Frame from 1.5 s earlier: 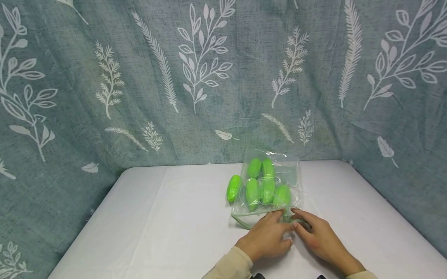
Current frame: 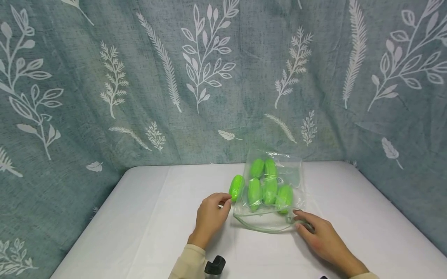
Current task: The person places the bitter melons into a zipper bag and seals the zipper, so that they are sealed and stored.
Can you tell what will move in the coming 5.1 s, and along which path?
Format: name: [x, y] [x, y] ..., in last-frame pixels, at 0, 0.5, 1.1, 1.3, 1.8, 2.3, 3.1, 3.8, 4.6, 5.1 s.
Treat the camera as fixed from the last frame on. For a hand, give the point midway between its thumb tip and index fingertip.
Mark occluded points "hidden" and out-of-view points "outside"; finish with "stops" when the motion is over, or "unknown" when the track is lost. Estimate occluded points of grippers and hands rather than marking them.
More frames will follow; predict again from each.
green bitter melon: [237, 188] [237, 188] [237, 188] [237, 188] [236, 188] [237, 188] [236, 187] [235, 187] [228, 187] [227, 189]
left hand: [236, 197] [233, 199] [234, 196] [235, 194] [237, 193] [240, 191] [239, 191] [236, 190] [229, 190] [228, 191]

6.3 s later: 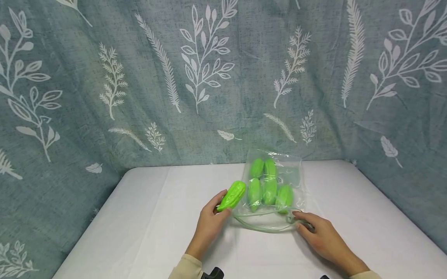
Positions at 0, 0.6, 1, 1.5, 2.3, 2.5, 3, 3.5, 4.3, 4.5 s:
green bitter melon: [233, 196] [241, 200] [241, 201] [247, 208] [262, 225] [261, 228] [260, 226] [259, 225] stops
left hand: [234, 196] [242, 203] [243, 204] [247, 209] [258, 225] [258, 228] [260, 228] stops

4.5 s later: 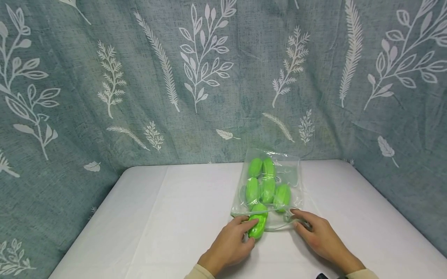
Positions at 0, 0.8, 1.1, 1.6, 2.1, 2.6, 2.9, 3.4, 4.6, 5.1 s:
green bitter melon: [258, 221] [257, 217] [257, 216] [258, 216] [259, 214] [257, 213] [257, 211] [257, 208] [260, 202] [261, 204]
left hand: [260, 225] [258, 226] [258, 226] [263, 231] [264, 233] [262, 232] [263, 231] [265, 229] [269, 227] [270, 236]

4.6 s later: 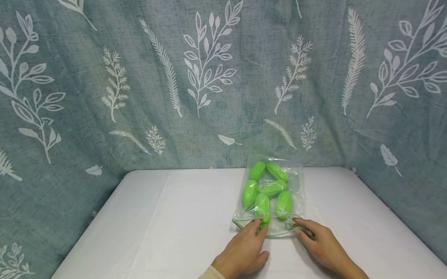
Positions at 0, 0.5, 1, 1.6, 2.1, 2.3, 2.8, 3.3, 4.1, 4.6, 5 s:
left hand: [271, 235] [271, 244] [271, 241] [273, 241] [269, 245] [268, 245] [266, 244] [266, 244] [266, 245] [278, 242] [289, 229]
right hand: [296, 221] [296, 221] [296, 221] [295, 223] [303, 228] [307, 227] [309, 226] [311, 229] stops

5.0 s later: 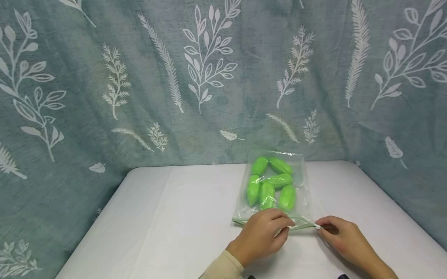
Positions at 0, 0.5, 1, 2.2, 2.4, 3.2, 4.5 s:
left hand: [293, 224] [301, 214] [304, 217] [312, 222] [313, 222] [317, 222] [306, 220]

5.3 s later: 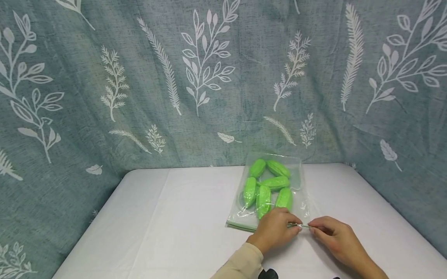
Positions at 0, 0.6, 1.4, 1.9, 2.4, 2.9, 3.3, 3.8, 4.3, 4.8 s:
left hand: [303, 222] [296, 221] [287, 217] [279, 216] [272, 215] [264, 214] [256, 213] [252, 212] [248, 213] [244, 211]

